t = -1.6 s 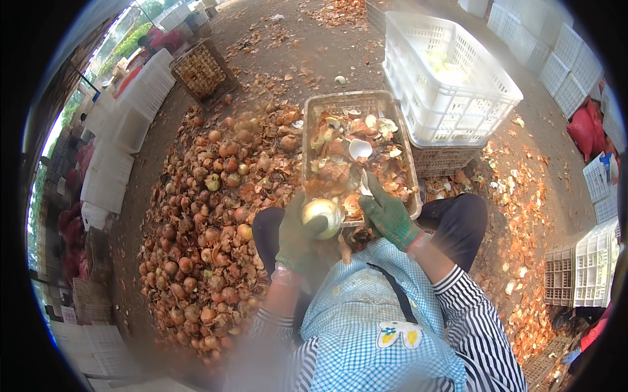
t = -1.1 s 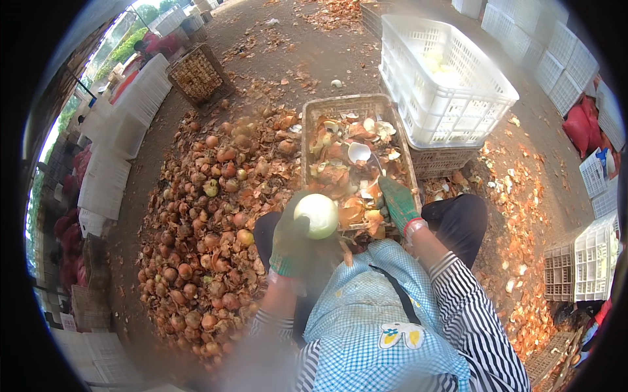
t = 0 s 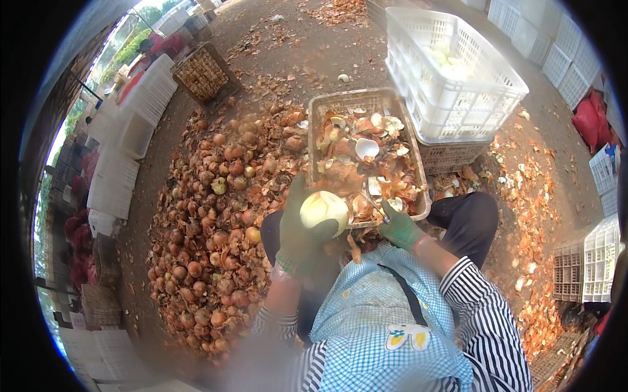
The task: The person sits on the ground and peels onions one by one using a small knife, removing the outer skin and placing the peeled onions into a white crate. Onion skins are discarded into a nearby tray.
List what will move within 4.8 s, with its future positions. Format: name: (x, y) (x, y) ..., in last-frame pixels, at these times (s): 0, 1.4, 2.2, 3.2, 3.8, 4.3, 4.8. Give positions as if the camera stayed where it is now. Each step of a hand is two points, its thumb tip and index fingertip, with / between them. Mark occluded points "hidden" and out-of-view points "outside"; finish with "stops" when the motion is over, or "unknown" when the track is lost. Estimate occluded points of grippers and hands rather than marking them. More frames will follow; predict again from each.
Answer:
pale onion: (324, 214) (308, 220) (323, 217) (324, 229) (352, 220) (343, 235) (348, 231)
small curved knife: (375, 204) (349, 153) hidden (366, 172) (365, 207) (378, 198) (374, 191)
left hand: (334, 219)/(301, 177) (291, 223)/(309, 201) (312, 212)/(329, 201) (301, 233)/(324, 204) (345, 221)/(356, 193) (328, 232)/(348, 206) (334, 228)/(352, 205)
right hand: (380, 225)/(382, 195) (341, 180)/(351, 174) (339, 228)/(344, 198) (369, 190)/(379, 173) (362, 233)/(373, 199) (381, 218)/(384, 200) (378, 214)/(379, 201)

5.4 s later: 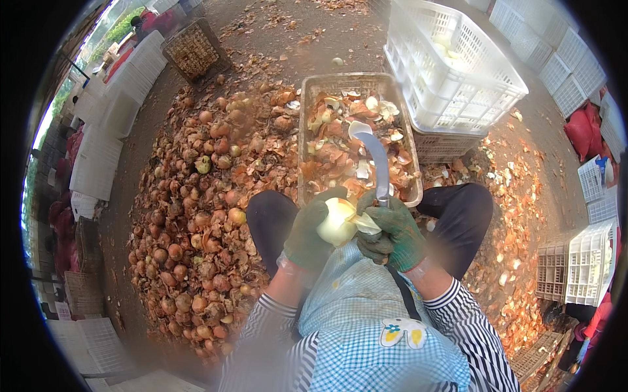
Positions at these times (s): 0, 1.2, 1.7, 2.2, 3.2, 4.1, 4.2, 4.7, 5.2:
pale onion: (337, 221) (343, 188) (336, 194) (346, 204) (342, 191) (332, 199) (335, 197) (336, 197) (403, 75)
small curved knife: (381, 171) (374, 177) (391, 159) (384, 168) (360, 194) (392, 166) (389, 165) (340, 207) (383, 185)
left hand: (320, 210)/(341, 192) (338, 189)/(343, 163) (315, 184)/(338, 176) (322, 196)/(344, 186) (336, 191)/(332, 166) (316, 194)/(328, 175) (327, 197)/(333, 174) (349, 216)/(339, 181) (398, 84)/(390, 85)
right hand: (380, 207)/(367, 209) (367, 213)/(375, 176) (387, 182)/(392, 165) (383, 189)/(387, 172) (357, 217)/(367, 183) (390, 188)/(391, 176) (391, 189)/(390, 176) (364, 228)/(360, 174) (385, 202)/(395, 185)

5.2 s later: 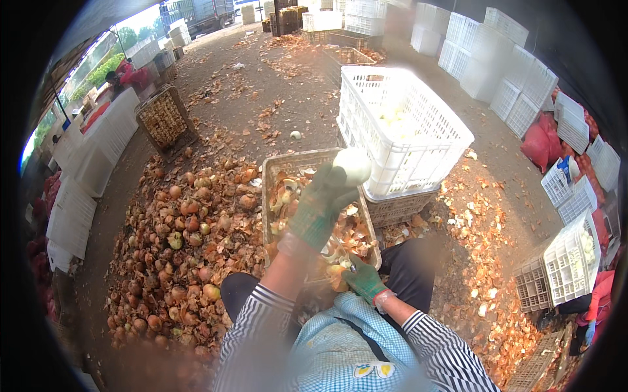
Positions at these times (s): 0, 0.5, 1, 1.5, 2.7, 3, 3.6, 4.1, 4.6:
large yellow double-bulb onion: (211, 292) (211, 292) (214, 286) (212, 285) (221, 265) (237, 277) (259, 280) (288, 296) (284, 282)
small curved knife: (346, 257) (346, 264) (338, 258) (340, 257) (272, 271) (288, 281) (299, 272) (293, 284) (306, 248)
left hand: (345, 180)/(342, 174) (218, 306)/(218, 310) (223, 283)/(210, 288) (212, 285)/(210, 285) (223, 276)/(219, 247) (239, 288)/(238, 258) (250, 284)/(260, 258) (270, 277)/(295, 268) (281, 292)/(289, 255)
right hand: (350, 273)/(358, 255) (341, 282)/(340, 279) (333, 278)/(335, 273) (335, 277)/(336, 274) (290, 278)/(282, 268) (311, 282)/(305, 275) (320, 275)/(314, 271) (302, 296)/(296, 268) (298, 278)/(299, 276)

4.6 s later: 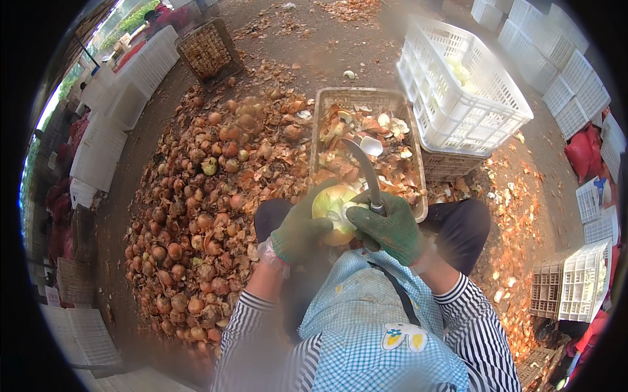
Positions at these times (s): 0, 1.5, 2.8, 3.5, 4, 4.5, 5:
large yellow double-bulb onion: (337, 212) (330, 202) (337, 207) (345, 210) (335, 197) (337, 200) (346, 190)
small curved knife: (369, 174) (377, 198) (382, 224) (349, 215) (353, 201) (357, 200) (371, 193)
left hand: (334, 222)/(340, 185) (328, 201)/(320, 186) (332, 208)/(337, 193) (356, 220)/(338, 188) (341, 202)/(328, 181) (352, 205)/(325, 184) (330, 187)/(340, 176)
right hand: (356, 208)/(354, 207) (366, 219)/(362, 220) (373, 235)/(385, 200) (362, 232)/(379, 193) (349, 225)/(370, 191) (356, 224)/(366, 199) (376, 218)/(361, 227)

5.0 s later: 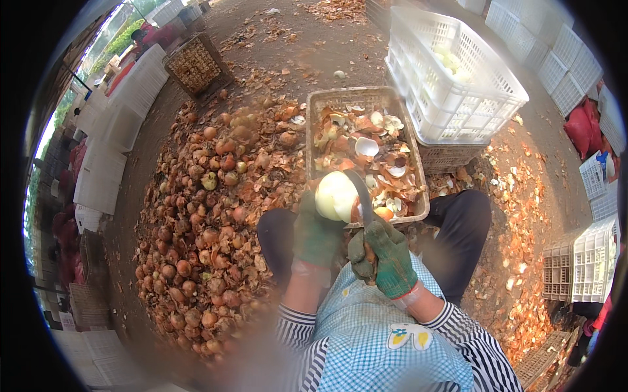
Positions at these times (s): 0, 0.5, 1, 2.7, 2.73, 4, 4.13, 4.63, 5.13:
large yellow double-bulb onion: (339, 197) (340, 226) (350, 216) (345, 219) (346, 219) (349, 240) (345, 242) (354, 234) (353, 241)
small curved knife: (364, 199) (360, 224) (342, 247) (362, 221) (363, 221) (378, 188) (382, 191) (356, 240) (383, 223)
left hand: (322, 197)/(333, 182) (317, 211)/(337, 197) (326, 205)/(350, 195) (325, 205)/(326, 197) (326, 205)/(327, 196) (331, 224)/(358, 214) (322, 225)/(341, 212) (365, 248)/(342, 215) (366, 251)/(343, 224)
right hand: (371, 224)/(357, 233) (379, 237)/(359, 235) (354, 264)/(342, 239) (368, 234)/(365, 212) (369, 232)/(365, 214) (381, 206)/(380, 196) (388, 209)/(391, 195) (371, 263)/(379, 213) (388, 237)/(385, 220)

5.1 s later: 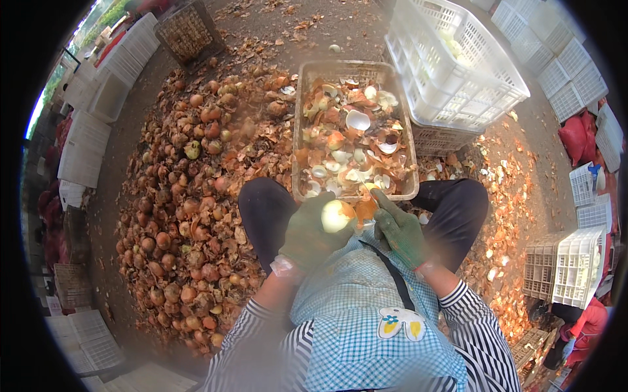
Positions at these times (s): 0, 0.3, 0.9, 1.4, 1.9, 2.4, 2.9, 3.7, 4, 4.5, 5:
large yellow double-bulb onion: (339, 216) (341, 219) (338, 221) (325, 209) (324, 218) (309, 185) (304, 202) (288, 180) (297, 175) (303, 169) (316, 177)
small curved knife: (372, 199) (352, 217) (346, 220) (385, 175) (356, 163) (373, 178) (377, 168) (361, 163) (363, 159) (366, 152) (332, 174)
left hand: (352, 227)/(329, 197) (353, 229)/(333, 203) (356, 236)/(321, 182) (334, 220)/(304, 175) (309, 213)/(324, 182) (286, 173)/(309, 166) (281, 189)/(305, 171) (260, 176)/(291, 159) (272, 174)/(293, 159) (274, 169)/(305, 151) (292, 174)/(318, 160)
right hand: (377, 214)/(374, 196) (358, 237)/(356, 211) (354, 243)/(358, 213) (385, 192)/(389, 181) (361, 192)/(350, 197) (374, 194)/(383, 168) (371, 184)/(374, 172) (353, 185)/(364, 159) (320, 207)/(326, 177) (377, 175)/(362, 191) (335, 199)/(339, 185)

